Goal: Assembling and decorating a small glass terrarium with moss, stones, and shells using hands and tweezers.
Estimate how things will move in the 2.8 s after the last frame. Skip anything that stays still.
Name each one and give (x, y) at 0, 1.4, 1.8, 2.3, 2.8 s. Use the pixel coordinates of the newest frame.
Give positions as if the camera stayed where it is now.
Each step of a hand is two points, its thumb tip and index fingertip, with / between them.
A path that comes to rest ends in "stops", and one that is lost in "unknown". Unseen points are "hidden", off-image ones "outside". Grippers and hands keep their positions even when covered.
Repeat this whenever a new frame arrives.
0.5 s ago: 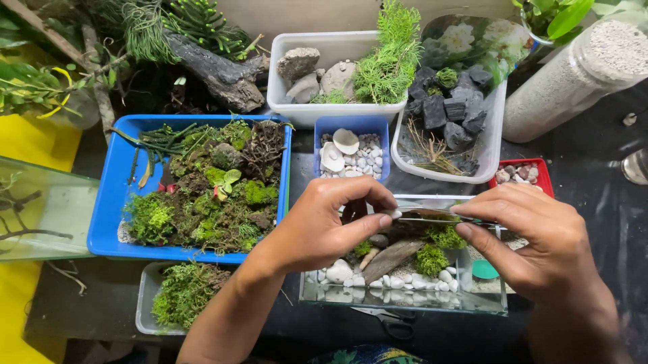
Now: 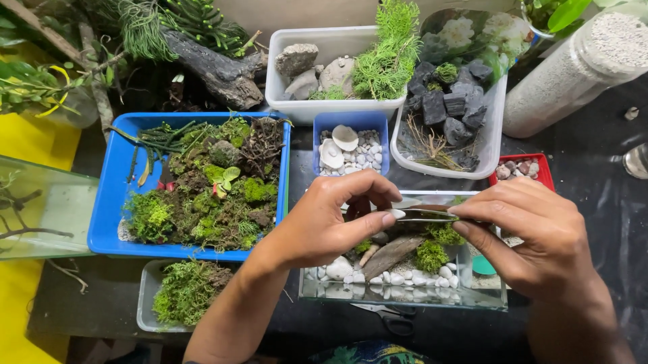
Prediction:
metal tweezers: (451, 215) (462, 212) (458, 212) (469, 206) (456, 225)
small white pebble: (398, 214) hidden hidden (382, 238) (387, 229)
left hand: (393, 217)/(396, 206) (366, 244)/(360, 257) (371, 250)/(362, 262) (395, 251)/(397, 244) (382, 235)/(398, 199)
right hand: (450, 223)/(456, 213) (462, 219)/(467, 211) (458, 220)/(465, 214) (472, 218)/(477, 205) (457, 236)/(457, 225)

